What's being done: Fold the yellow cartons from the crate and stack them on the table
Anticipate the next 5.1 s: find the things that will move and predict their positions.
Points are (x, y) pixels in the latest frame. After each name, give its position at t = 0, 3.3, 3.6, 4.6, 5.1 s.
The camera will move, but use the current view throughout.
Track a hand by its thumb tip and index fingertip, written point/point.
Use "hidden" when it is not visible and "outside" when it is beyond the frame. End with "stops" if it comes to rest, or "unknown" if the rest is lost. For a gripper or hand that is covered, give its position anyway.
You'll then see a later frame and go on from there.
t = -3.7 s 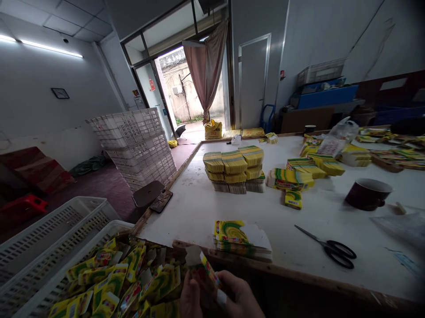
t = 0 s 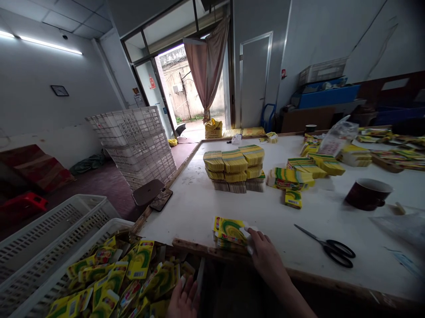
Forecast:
yellow carton: (234, 230) (218, 298) (217, 307) (220, 298) (220, 296)
right hand: (258, 249)/(245, 229) (217, 307)/(206, 282) (219, 312)/(207, 295) (229, 314)/(217, 288) outside/(218, 304)

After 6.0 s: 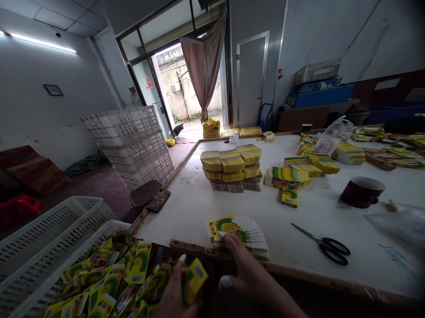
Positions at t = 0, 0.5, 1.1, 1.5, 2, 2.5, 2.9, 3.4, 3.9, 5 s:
yellow carton: (194, 280) (171, 297) stops
yellow carton: (222, 226) (229, 234) (235, 239) (235, 238) (236, 236) (197, 276) (196, 288) (208, 274) (216, 269) (223, 269)
left hand: (192, 297)/(182, 260) (200, 294)/(190, 263) (218, 300)/(212, 265) (222, 303)/(219, 269) (222, 302)/(218, 270) (180, 270)/(205, 251) (183, 270)/(196, 272) (197, 268)/(200, 269) (201, 273)/(207, 269) (215, 280)/(219, 270)
right hand: (221, 284)/(217, 236) (240, 245)/(226, 225) (257, 247)/(244, 232) (256, 251)/(243, 235) (260, 250)/(246, 233) (215, 298)/(215, 270) outside/(206, 285) (217, 290)/(219, 286) (220, 283)/(221, 283) (224, 287)/(223, 281)

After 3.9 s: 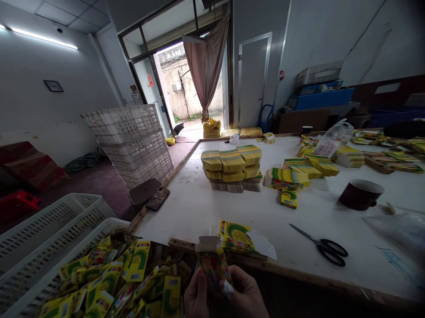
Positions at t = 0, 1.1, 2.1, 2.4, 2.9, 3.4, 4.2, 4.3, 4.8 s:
yellow carton: (215, 268) (222, 268) (214, 271) (212, 274) (228, 289) (231, 291) (218, 290) (219, 294) (175, 261)
left hand: (201, 272)/(206, 267) (214, 279)/(218, 269) (208, 274)/(207, 271) (184, 272)/(185, 252) (223, 298)/(219, 276) (215, 285)/(218, 279) (225, 306)/(217, 279) (225, 311)/(218, 280) (191, 271)/(169, 257)
right hand: (220, 282)/(220, 282) (223, 286)/(222, 280) (227, 286)/(224, 294) (235, 281)/(225, 284) (235, 280)/(233, 250) (232, 280)/(217, 265) (231, 298)/(221, 289) (233, 309)/(224, 297) (248, 255)/(243, 233)

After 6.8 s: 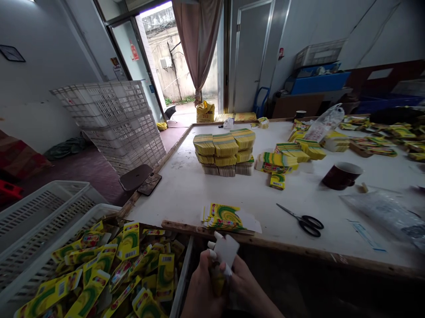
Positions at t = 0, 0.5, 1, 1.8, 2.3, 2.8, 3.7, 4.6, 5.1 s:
yellow carton: (220, 268) (210, 266) (184, 255) (147, 240) stops
yellow carton: (226, 216) (226, 216) (226, 216) (223, 213) (217, 217) (194, 252) (207, 252) (214, 261) (207, 262)
left hand: (224, 280)/(217, 256) (214, 278)/(208, 253) unknown
right hand: (216, 264)/(212, 235) (219, 273)/(209, 262) (225, 239)/(227, 215) (239, 225)/(231, 211) (230, 232)/(228, 216) (201, 276)/(204, 250) (221, 250)/(229, 220) (214, 249)/(204, 247) (219, 268)/(202, 240)

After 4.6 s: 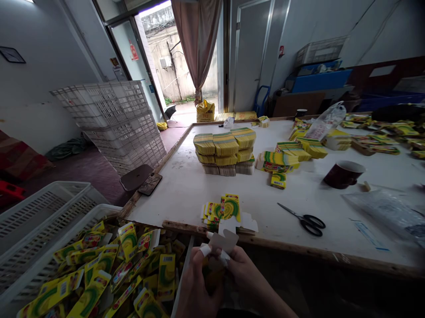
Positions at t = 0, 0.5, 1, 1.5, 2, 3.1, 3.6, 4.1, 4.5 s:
yellow carton: (215, 262) (208, 263) (203, 272) (201, 260) (147, 237) stops
yellow carton: (230, 209) (230, 209) (230, 209) (230, 209) (229, 211) (182, 264) (176, 260) (189, 259) (193, 251)
left hand: (214, 276)/(206, 250) (214, 273)/(204, 247) (212, 287)/(209, 258) (203, 271)/(196, 245) (181, 250)/(172, 238) (164, 272)/(190, 236) (171, 263)/(185, 251) (192, 259)/(188, 251) (184, 250)/(188, 250)
right hand: (215, 249)/(205, 248) (220, 269)/(202, 241) (218, 280)/(209, 279) (211, 269)/(210, 245) (219, 227)/(214, 238) (204, 288)/(206, 276) (194, 299)/(194, 270) (199, 282)/(195, 267) (204, 264)/(202, 266)

